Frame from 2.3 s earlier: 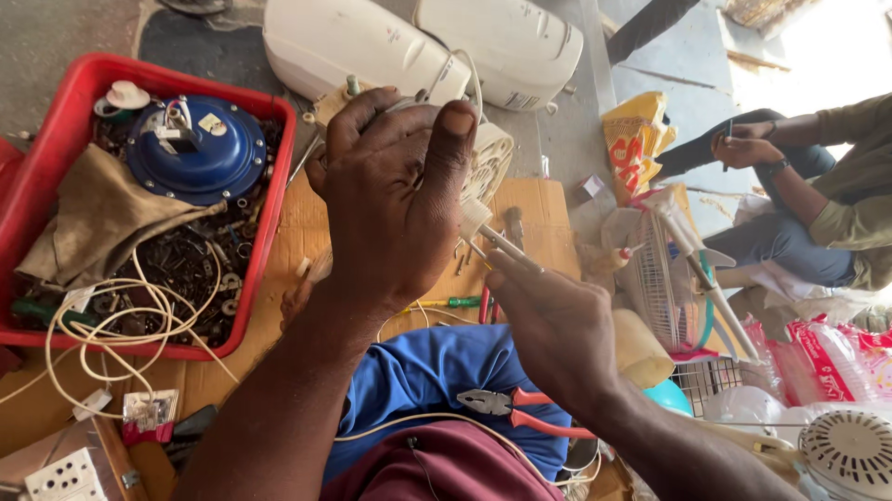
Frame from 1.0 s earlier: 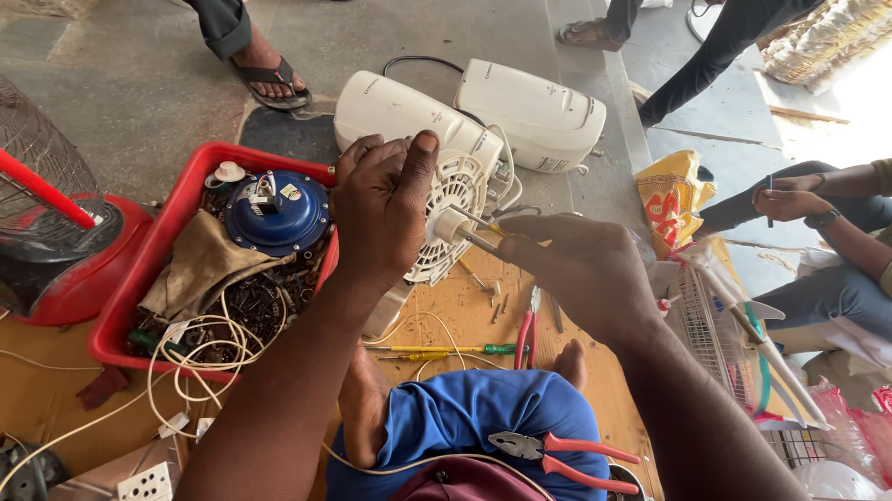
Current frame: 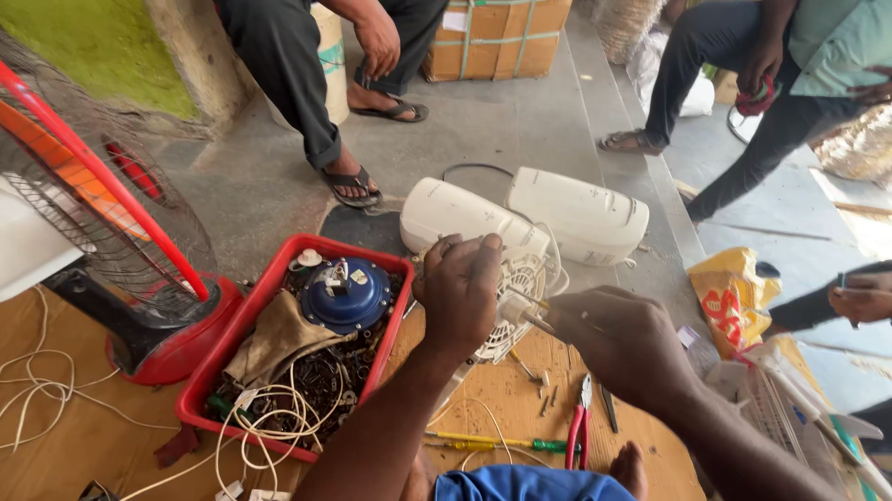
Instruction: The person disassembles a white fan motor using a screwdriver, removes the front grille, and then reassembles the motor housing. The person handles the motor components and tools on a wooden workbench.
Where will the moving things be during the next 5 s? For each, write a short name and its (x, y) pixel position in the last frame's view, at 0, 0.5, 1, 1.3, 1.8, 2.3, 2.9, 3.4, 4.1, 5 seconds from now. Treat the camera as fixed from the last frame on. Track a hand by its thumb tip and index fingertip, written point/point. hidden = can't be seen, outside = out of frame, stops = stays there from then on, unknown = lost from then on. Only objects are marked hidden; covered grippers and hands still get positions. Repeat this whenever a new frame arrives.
fan motor with white cover and bracket: (499, 299) (534, 310) (500, 336) (447, 322) (452, 316) (454, 313) (458, 309) (487, 312) (453, 324) (434, 317)
short yellow-handled screwdriver: (546, 306) (584, 357) (561, 358) (556, 360) (534, 343) (515, 332) (514, 319) (540, 339) hidden hidden
left hand: (490, 245)/(496, 263) (544, 287)/(548, 293) (534, 313)/(514, 289) (461, 290)/(454, 280) (469, 283)/(460, 273) (472, 279)/(458, 270) (477, 286)/(457, 263) (516, 312)/(493, 280) (465, 291)/(453, 273) (470, 350)/(422, 272)
right hand: (563, 320)/(559, 305) (610, 383)/(594, 359) (561, 345)/(550, 354) (539, 369)/(533, 346) (524, 351)/(518, 332) (528, 348)/(518, 334) (530, 343)/(525, 325) (573, 377)/(550, 349) (557, 379)/(552, 362) (408, 384)/(413, 348)

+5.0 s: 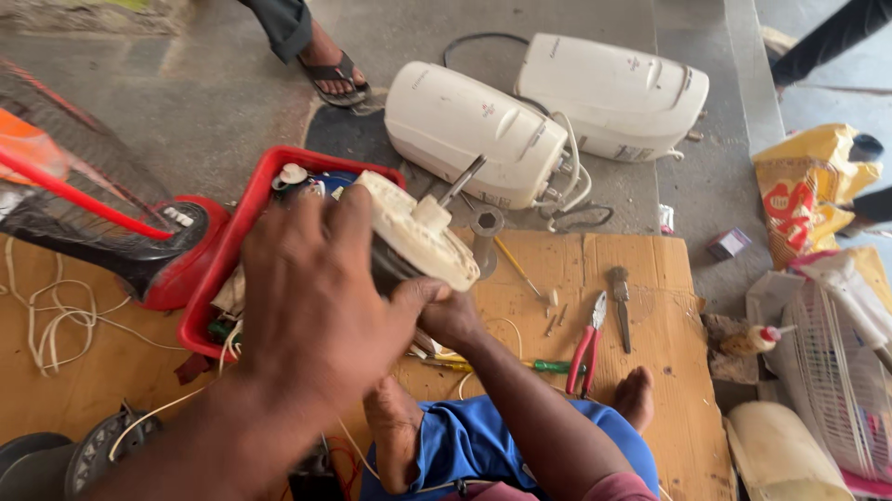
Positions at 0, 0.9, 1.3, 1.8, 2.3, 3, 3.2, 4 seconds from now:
fan motor with white cover and bracket: (407, 244) (392, 304) (396, 305) (402, 299) (440, 294) (490, 273) (535, 260) (557, 262)
small white knob with screw: (552, 296) (552, 296) (552, 296) (545, 297) (496, 221) (362, 214) (351, 292) (463, 316)
left hand: (428, 296)/(359, 203) (439, 246)/(381, 214) (431, 250)/(380, 220) (396, 255)/(401, 226) (491, 263)/(469, 174) (410, 251)/(377, 196) (395, 299)/(378, 272) (485, 325)/(466, 289)
right hand: (396, 309)/(401, 270) (394, 338)/(393, 319) (444, 362)/(437, 298) (542, 301)/(534, 291) (505, 248)/(500, 224) (464, 336)/(529, 203) (546, 324)/(598, 191) (567, 333)/(618, 190)

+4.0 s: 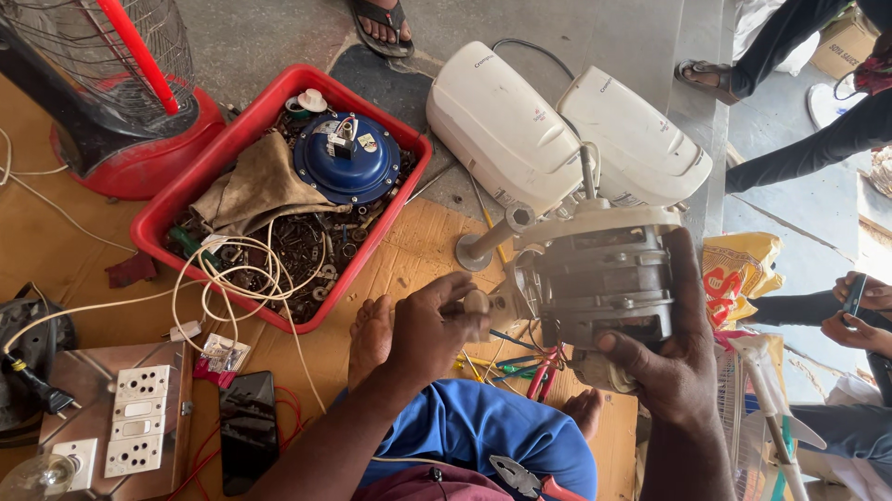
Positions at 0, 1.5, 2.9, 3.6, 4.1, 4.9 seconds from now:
fan motor with white cover and bracket: (602, 278) (490, 278) (353, 203) (312, 194) (212, 140) (154, 132)
small white knob with screw: (475, 302) hidden (398, 281) (405, 294) (395, 319) (371, 323)
left hand: (484, 317)/(473, 278) (449, 331)/(441, 272) (397, 266)/(377, 251) (363, 253)/(338, 232) (295, 225)/(293, 200) (251, 211)/(256, 200)
right hand: (602, 342)/(672, 233) (538, 323)/(495, 209) (387, 297)/(397, 277) (387, 305)/(399, 277) (377, 334)/(384, 303) (344, 335)/(350, 310)

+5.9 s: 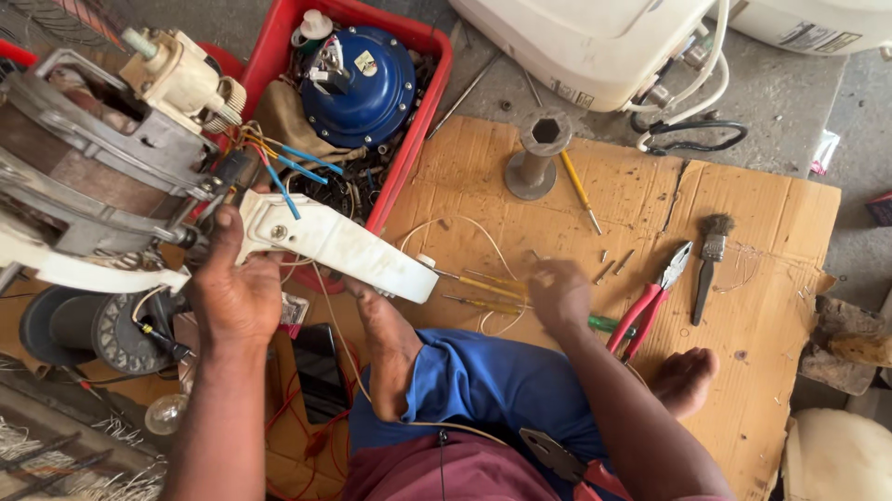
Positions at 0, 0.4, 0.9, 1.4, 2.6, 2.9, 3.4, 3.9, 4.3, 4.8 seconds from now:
fan motor with white cover and bracket: (98, 156) (77, 173) (76, 161) (78, 168) (53, 178) (62, 181) (72, 178) (88, 176) (94, 191) (69, 193)
short yellow-handled screwdriver: (502, 283) (436, 280) (333, 276) (324, 275) (317, 274) (310, 265) (299, 260) (310, 263) (323, 262) (303, 268)
small white knob with screw: (482, 260) (523, 259) stops
left hand: (225, 215)/(239, 189) (223, 207)/(238, 188) (226, 202)/(240, 181) (229, 207)/(243, 183) (183, 200)/(196, 190) (188, 201)/(201, 189) (206, 204)/(226, 190) (226, 209)/(244, 192) (224, 202)/(249, 187) (217, 217)/(240, 200)
right hand: (528, 271)/(532, 258) (510, 276)/(521, 262) (330, 288)/(329, 263) (322, 280)/(318, 257) (323, 290)/(317, 264) (318, 282)/(306, 261) (310, 274)/(300, 256) (318, 279)/(313, 269) (329, 275)/(323, 268) (319, 278)/(304, 259)

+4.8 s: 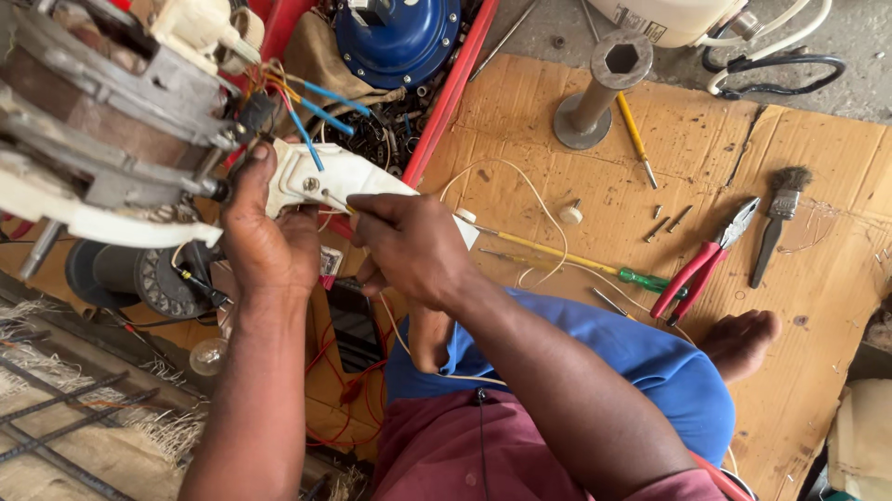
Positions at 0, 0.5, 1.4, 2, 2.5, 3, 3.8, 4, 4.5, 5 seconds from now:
fan motor with white cover and bracket: (109, 122) (113, 127) (74, 137) (88, 128) (103, 130) (158, 130) (278, 86) (275, 82) (321, 79) (327, 88)
short yellow-handled screwdriver: (351, 210) (364, 209) (645, 227) (637, 223) stops
small white knob with screw: (570, 214) (570, 214) (570, 214) (570, 214) (537, 200) (382, 209) (399, 197) (421, 184) (428, 185) hidden
left hand: (259, 155)/(281, 138) (257, 154)/(279, 138) (211, 163)/(231, 148) (226, 159)/(241, 145) (248, 169)/(273, 152) (301, 167)/(309, 152) (367, 151)/(358, 137) (366, 145)/(339, 122) (402, 143)/(365, 129) (401, 137)/(360, 118)
right hand: (365, 223)/(347, 203) (373, 233)/(363, 220) (625, 243)/(632, 213) (597, 225)/(601, 201) (539, 208)/(540, 179) (374, 235)/(372, 189) (404, 173)/(421, 182) (438, 143)/(431, 196) (433, 156)/(438, 192) (483, 234)/(465, 203)

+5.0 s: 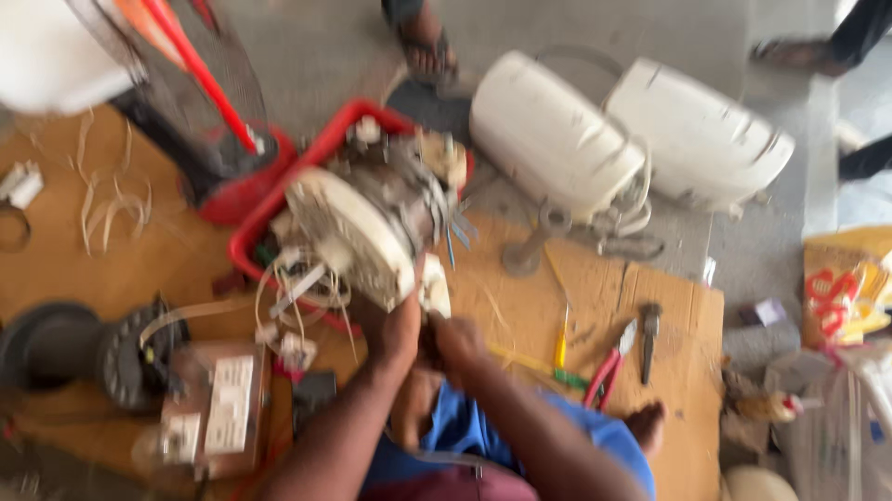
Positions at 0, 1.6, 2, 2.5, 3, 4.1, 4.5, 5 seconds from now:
fan motor with white cover and bracket: (379, 216) (438, 218) (453, 237) (471, 249) (480, 249) (463, 276) (453, 291) (453, 289)
left hand: (425, 252)/(393, 237) (444, 270)/(431, 251) (454, 275)/(441, 253) (476, 293)/(460, 273) (483, 295)/(467, 276) (466, 314)/(451, 294) (457, 314)/(441, 294) (459, 314)/(442, 293)
right hand: (447, 341)/(433, 315) (451, 282)/(453, 297) (458, 288)/(465, 278) (457, 295)/(470, 286) (455, 310)/(467, 295) (443, 337)/(453, 323) (442, 374)/(443, 372) (439, 372)/(437, 370)

